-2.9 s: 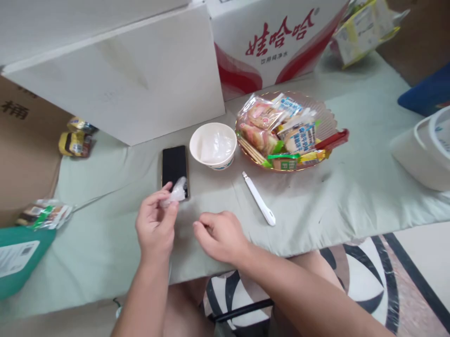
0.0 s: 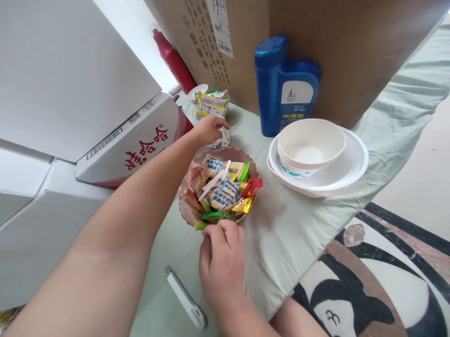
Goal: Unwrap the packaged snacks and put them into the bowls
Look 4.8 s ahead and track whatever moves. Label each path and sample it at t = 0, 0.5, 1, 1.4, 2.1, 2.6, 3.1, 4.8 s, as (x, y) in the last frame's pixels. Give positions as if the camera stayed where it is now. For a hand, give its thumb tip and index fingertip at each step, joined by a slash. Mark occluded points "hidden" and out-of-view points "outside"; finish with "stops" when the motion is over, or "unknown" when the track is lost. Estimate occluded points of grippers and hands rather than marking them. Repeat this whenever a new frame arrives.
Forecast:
small paper bowl: (220, 137) (227, 121) (227, 93) (227, 93) (227, 93) (227, 93) (227, 93) hidden
pink bowl full of snacks: (219, 190) (217, 183) (219, 173) (230, 155) (223, 123) (222, 121) (226, 122) hidden
left hand: (219, 137)/(229, 133) (230, 119)/(236, 114) (205, 205)/(210, 177) (239, 186)/(230, 154) (247, 133)/(228, 116) (251, 125)/(226, 108) (233, 147)/(214, 131) outside
right hand: (215, 238)/(202, 237) (220, 228)/(204, 227) (210, 241)/(208, 218) (217, 235)/(220, 220) (220, 239)/(222, 227) (219, 241)/(220, 229) (208, 250)/(208, 237) outside

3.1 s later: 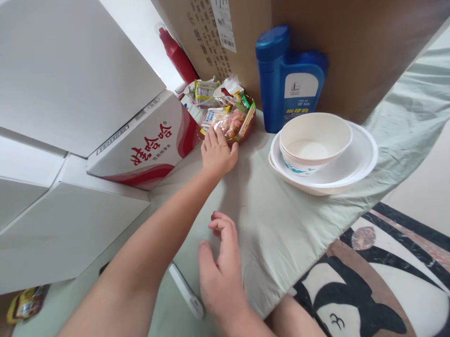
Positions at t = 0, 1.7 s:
left hand: (234, 144)/(217, 128) outside
right hand: (206, 244)/(206, 231) outside

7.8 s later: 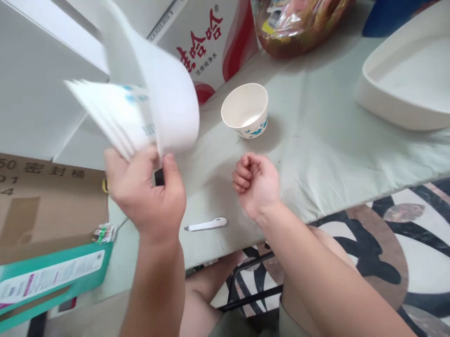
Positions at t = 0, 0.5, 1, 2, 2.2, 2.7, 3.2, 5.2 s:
white utility knife: (207, 225) (207, 225) (207, 225) (207, 225) (207, 225) (207, 225) hidden (172, 224)
stack of paper bowls: (120, 117) (162, 139) hidden hidden hidden hidden hidden hidden
round white plastic bowl: (163, 89) (198, 160) stops
yellow and brown cookie packets: hidden hidden (112, 185) (112, 185) (112, 185) (112, 185) (117, 191) (176, 225)
clear plastic wrap sheet: hidden hidden hidden (112, 186) (112, 186) (112, 186) (116, 191) (177, 221)
left hand: (177, 162)/(185, 159) (184, 167)/(190, 159) outside (163, 226)/(167, 228) (143, 226)/(146, 229) (109, 242)/(112, 245) (115, 239)/(117, 243) (157, 216)/(174, 210)

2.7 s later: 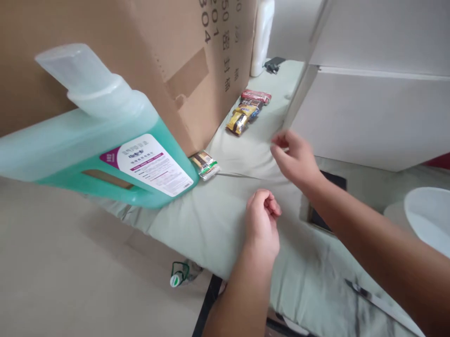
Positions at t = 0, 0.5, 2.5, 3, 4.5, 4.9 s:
white utility knife: (385, 307) hidden outside outside outside outside
yellow and brown cookie packets: (239, 122) (236, 126) (436, 289) (413, 255) (378, 242) (408, 286)
clear plastic wrap sheet: (239, 122) (236, 126) outside (424, 259) (428, 287) (424, 323)
left hand: (271, 194)/(270, 201) (260, 190)/(258, 197) outside/(415, 255) (447, 278)/(414, 238) (386, 219)/(383, 226) outside/(418, 266)
right hand: (272, 150)/(270, 148) (233, 137)/(232, 121) outside outside outside outside/(447, 292)

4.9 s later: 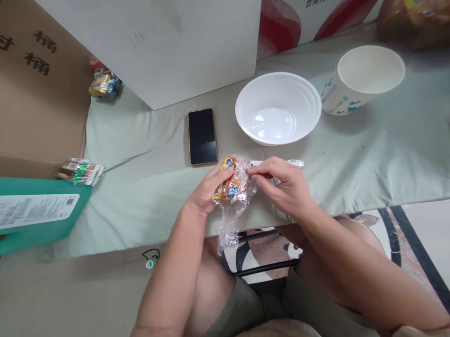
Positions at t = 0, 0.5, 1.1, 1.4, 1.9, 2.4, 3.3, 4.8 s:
yellow and brown cookie packets: (231, 183) (237, 194) (232, 170) (232, 169) (228, 165) (239, 167) (235, 165) (233, 179)
clear plastic wrap sheet: (234, 201) (238, 206) (228, 151) (228, 152) (220, 148) (248, 170) (243, 168) (222, 185)
left hand: (237, 166)/(245, 163) (245, 182)/(251, 179) (238, 179)/(228, 154) (235, 175)/(224, 150) (233, 175)/(216, 150) (228, 174)/(216, 152) (191, 167)/(184, 168) (207, 160)/(203, 177)
right hand: (252, 176)/(247, 173) (266, 159)/(271, 163) (244, 189)/(248, 171) (261, 171)/(259, 176) (251, 181)/(251, 177) (292, 144)/(290, 149) (298, 153)/(302, 143) (272, 169)/(267, 168)

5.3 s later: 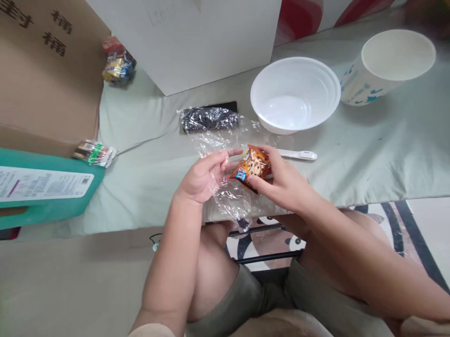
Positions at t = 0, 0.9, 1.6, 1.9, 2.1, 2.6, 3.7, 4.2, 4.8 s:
yellow and brown cookie packets: (253, 167) (286, 136) (315, 98) (302, 88) (276, 104) stops
clear plastic wrap sheet: (224, 164) (216, 160) (252, 162) (253, 164) (253, 170) (243, 168) (264, 150) (262, 163) (276, 163)
left hand: (234, 154)/(220, 172) (192, 132)/(189, 152) (223, 127)/(222, 147) (224, 130)/(218, 157) (221, 133)/(215, 161) (215, 151)/(203, 168) (231, 150)/(228, 149) (219, 151)/(217, 153) (184, 134)/(183, 158)
right hand: (245, 179)/(252, 152) (334, 105)/(308, 102) (348, 81)/(402, 40) (323, 89)/(380, 29) (309, 96)/(349, 42) (291, 122)/(286, 123) (309, 123)/(307, 127) (329, 112)/(321, 122) (333, 127)/(332, 134)

